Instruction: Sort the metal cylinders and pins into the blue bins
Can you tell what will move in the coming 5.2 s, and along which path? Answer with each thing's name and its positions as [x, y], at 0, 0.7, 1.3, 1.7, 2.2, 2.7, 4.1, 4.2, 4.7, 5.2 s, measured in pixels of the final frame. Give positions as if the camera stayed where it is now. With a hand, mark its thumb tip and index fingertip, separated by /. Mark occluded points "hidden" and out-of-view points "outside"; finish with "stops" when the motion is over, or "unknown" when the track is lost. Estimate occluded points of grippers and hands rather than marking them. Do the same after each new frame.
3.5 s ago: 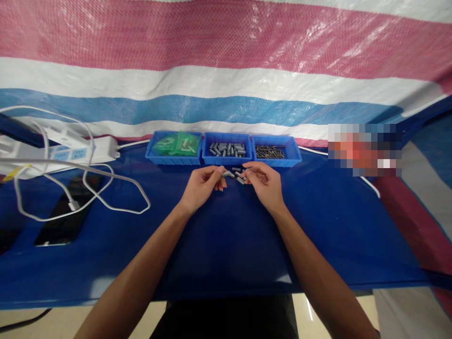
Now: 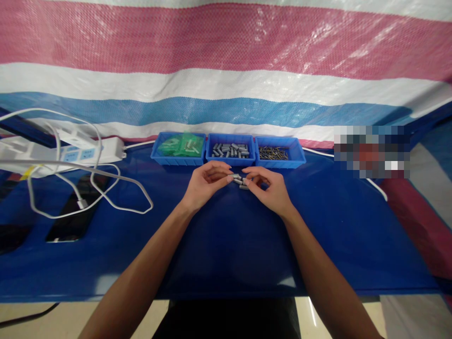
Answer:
small metal cylinder: hidden hidden hidden [237, 181] [237, 181] [237, 181] [237, 181] [236, 180] [231, 178] [227, 180]
left hand: [236, 180]/[228, 169] [235, 176]/[233, 177] [228, 185]/[241, 181] [225, 177]/[232, 175] [229, 167]/[230, 169] [226, 166]/[228, 168] [231, 181]/[238, 176] [235, 187]/[245, 181] [230, 179]/[237, 177] [229, 169]/[232, 170]
right hand: [246, 181]/[241, 172] [237, 184]/[235, 178] [249, 172]/[248, 160] [251, 172]/[250, 162] [249, 172]/[247, 165] [246, 174]/[244, 168] [244, 174]/[244, 158] [246, 173]/[246, 158] [250, 172]/[249, 165] [246, 175]/[243, 172]

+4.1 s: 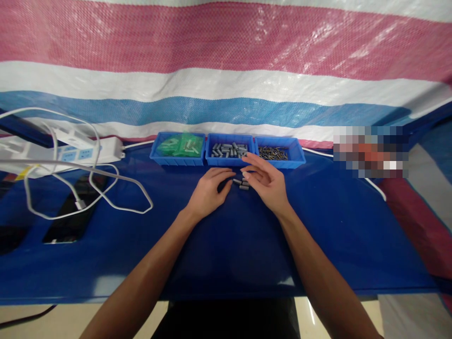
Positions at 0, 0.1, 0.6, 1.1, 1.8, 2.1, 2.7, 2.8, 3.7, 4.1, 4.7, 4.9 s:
small metal cylinder: [237, 182] [236, 181] [231, 179] [227, 180] [237, 177] [237, 178] [238, 179] [240, 178] hidden hidden hidden hidden
left hand: [231, 181]/[238, 176] [235, 188]/[245, 181] [230, 179]/[236, 178] [228, 170]/[232, 171] [238, 182]/[230, 174] [238, 181]/[230, 176] [239, 183]/[234, 178] [237, 181]/[233, 177] [233, 185]/[240, 183] [231, 184]/[237, 182] [235, 182]/[237, 179] [235, 177]/[235, 175]
right hand: [244, 175]/[244, 159] [246, 174]/[246, 158] [250, 172]/[249, 165] [245, 175]/[243, 173] [241, 180]/[240, 171] [240, 183]/[238, 176] [240, 182]/[238, 177] [242, 179]/[241, 175] [256, 168]/[254, 164] [254, 169]/[252, 165] [253, 170]/[251, 166] [251, 171]/[249, 167]

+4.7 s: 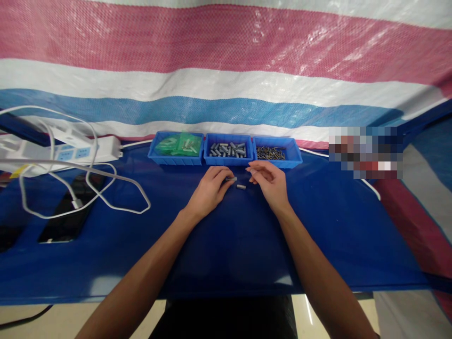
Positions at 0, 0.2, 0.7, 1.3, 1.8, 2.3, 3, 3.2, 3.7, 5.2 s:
small metal cylinder: [233, 179] [234, 175] [230, 171] [233, 175] [237, 180] [240, 160] hidden hidden hidden hidden
small metal cylinder: hidden hidden [230, 177] [230, 177] [230, 177] [230, 177] [232, 176] [230, 177] [225, 174] [240, 178]
left hand: [233, 181]/[235, 178] [233, 176]/[233, 174] [230, 171]/[226, 166] [234, 173]/[229, 169] [237, 177]/[233, 175] [226, 174]/[227, 174] [229, 180]/[235, 177] [228, 176]/[235, 174] [223, 169]/[226, 165] [234, 176]/[234, 179]
right hand: [251, 170]/[249, 165] [249, 171]/[247, 166] [243, 175]/[241, 169] [240, 179]/[238, 171] [236, 183]/[235, 177] [241, 175]/[240, 163] [243, 175]/[240, 167] [243, 174]/[241, 167] [242, 175]/[240, 168] [239, 178]/[238, 174]

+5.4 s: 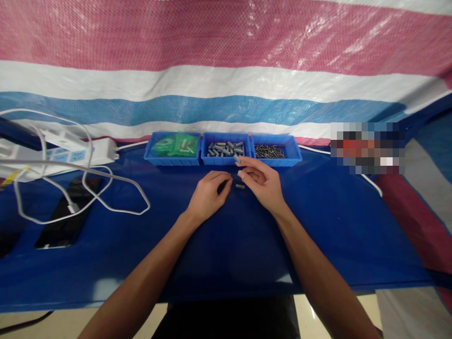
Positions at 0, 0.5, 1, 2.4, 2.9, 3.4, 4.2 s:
left hand: [232, 182]/[236, 181] [238, 193]/[245, 192] [231, 181]/[239, 179] [236, 185]/[230, 172] [228, 176]/[227, 171] [228, 178]/[227, 173] [211, 183]/[207, 182]
right hand: [240, 174]/[239, 161] [247, 171]/[245, 162] [245, 172]/[243, 165] [235, 182]/[233, 177] [240, 176]/[241, 156] [244, 173]/[242, 171] [240, 178]/[238, 177]

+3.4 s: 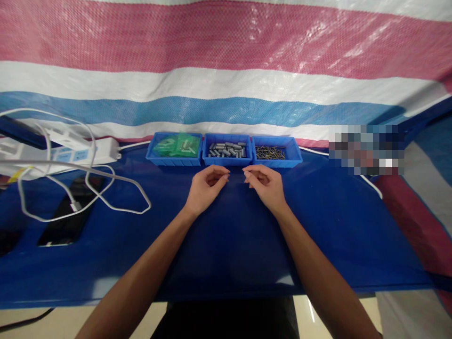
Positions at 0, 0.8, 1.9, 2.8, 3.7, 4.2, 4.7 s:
blue plastic bin: [227, 150] [227, 150] [227, 150] [229, 149] [226, 158] [227, 162] [226, 162]
pile of metal cylinders: [227, 150] [227, 150] [227, 150] [227, 150] [227, 158] [227, 168] [234, 171]
left hand: [229, 179]/[228, 174] [212, 183]/[208, 183] [226, 179]/[213, 188] [219, 163]/[228, 159] [216, 171]/[220, 177] [234, 184]/[243, 174] [235, 185]/[243, 178]
right hand: [245, 174]/[242, 172] [241, 179]/[238, 177] [241, 178]/[238, 177] [246, 173]/[244, 177] [246, 170]/[252, 169] [247, 177]/[250, 177] [248, 179]/[251, 181]

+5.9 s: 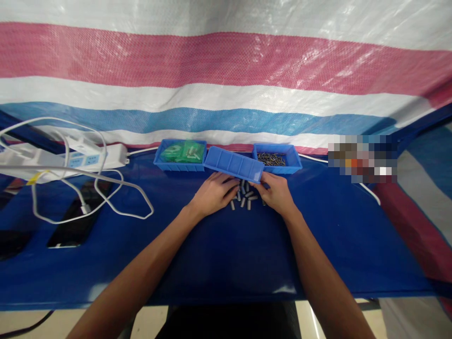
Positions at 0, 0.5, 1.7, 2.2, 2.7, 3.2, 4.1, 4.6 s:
blue plastic bin: [234, 166] [226, 156] [231, 153] stops
blue plastic bin: [277, 158] [277, 158] [277, 158] [277, 158] [281, 166] [244, 173] [221, 174] [232, 175]
pile of metal cylinders: [244, 193] [234, 191] [242, 193] [240, 193] [235, 192] [242, 213] [241, 200] [248, 196]
left hand: [237, 188]/[240, 186] [220, 195]/[221, 181] [238, 194]/[235, 178] [241, 199]/[243, 191] [247, 199]/[252, 198] [253, 197]/[234, 161] [231, 198]/[219, 158] [241, 197]/[232, 159]
right hand: [253, 182]/[249, 182] [246, 174]/[253, 173] [266, 169]/[266, 167] [264, 187]/[262, 182] [272, 179]/[278, 178] [251, 196]/[254, 192] [252, 187]/[248, 173] [261, 186]/[260, 175]

